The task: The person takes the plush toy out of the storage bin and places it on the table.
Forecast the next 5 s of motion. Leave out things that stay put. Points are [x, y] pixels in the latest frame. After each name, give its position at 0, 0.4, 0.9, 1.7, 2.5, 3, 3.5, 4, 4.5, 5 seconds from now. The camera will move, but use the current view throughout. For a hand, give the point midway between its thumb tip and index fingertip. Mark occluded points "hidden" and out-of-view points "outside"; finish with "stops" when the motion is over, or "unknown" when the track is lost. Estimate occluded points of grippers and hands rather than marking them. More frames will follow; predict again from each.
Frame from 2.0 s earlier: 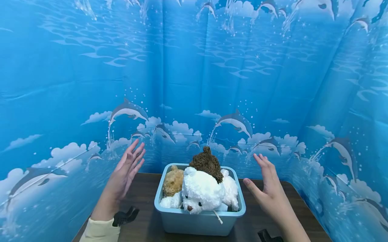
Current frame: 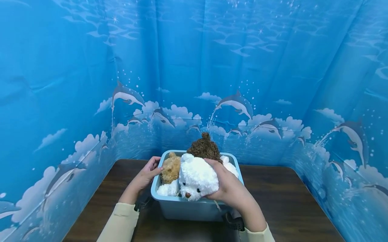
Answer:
white teddy bear in blue shirt: [194, 179] [196, 179] [198, 175] [213, 170] [270, 155] [303, 146] [292, 168] [288, 172] [292, 178] [294, 177]
right hand: [199, 177] [200, 177] [204, 175] [226, 171] unknown

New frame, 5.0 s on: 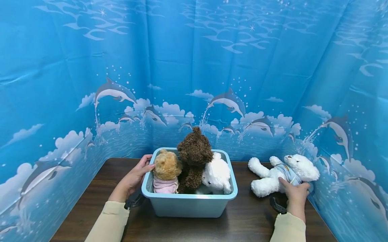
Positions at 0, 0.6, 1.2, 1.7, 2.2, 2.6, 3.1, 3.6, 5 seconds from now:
right hand: [291, 180] [289, 178] [293, 178] [292, 178] [323, 161] [310, 152] [226, 140] [195, 145] [190, 154]

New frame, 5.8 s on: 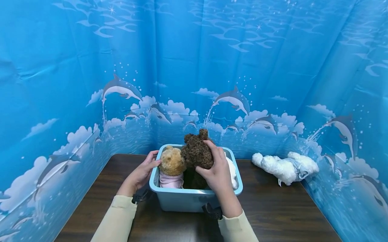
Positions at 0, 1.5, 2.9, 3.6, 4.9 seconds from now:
dark brown teddy bear: [196, 157] [303, 161] [311, 187] [314, 190] hidden
right hand: [196, 153] [326, 165] [324, 165] [334, 175] unknown

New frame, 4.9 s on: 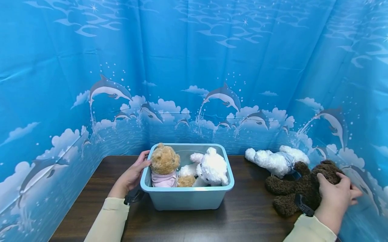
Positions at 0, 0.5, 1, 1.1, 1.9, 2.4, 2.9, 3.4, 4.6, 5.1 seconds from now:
small white plush animal: [207, 169] [207, 169] [207, 169] [207, 169] [207, 169] [207, 169] [204, 169] [203, 169] [207, 154] [207, 153]

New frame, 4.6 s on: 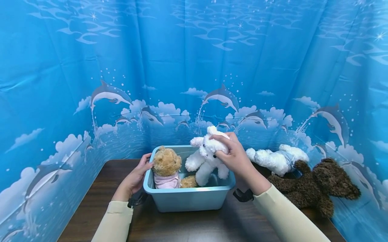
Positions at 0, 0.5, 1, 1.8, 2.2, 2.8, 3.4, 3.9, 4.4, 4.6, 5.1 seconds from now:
small white plush animal: [208, 154] [207, 153] [212, 141] [257, 123] [268, 126] [255, 150] [250, 155] [246, 159] stops
right hand: [209, 144] [207, 148] [215, 139] [266, 119] [274, 123] [262, 142] [254, 146] [247, 151] stops

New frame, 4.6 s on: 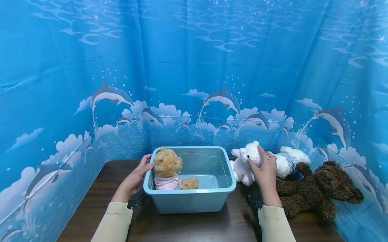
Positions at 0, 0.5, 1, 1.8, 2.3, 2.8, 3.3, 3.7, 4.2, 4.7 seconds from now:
right hand: [250, 154] [250, 153] [251, 154] [260, 144] [201, 142] [168, 146] [163, 157] [165, 162] [166, 168] [168, 169]

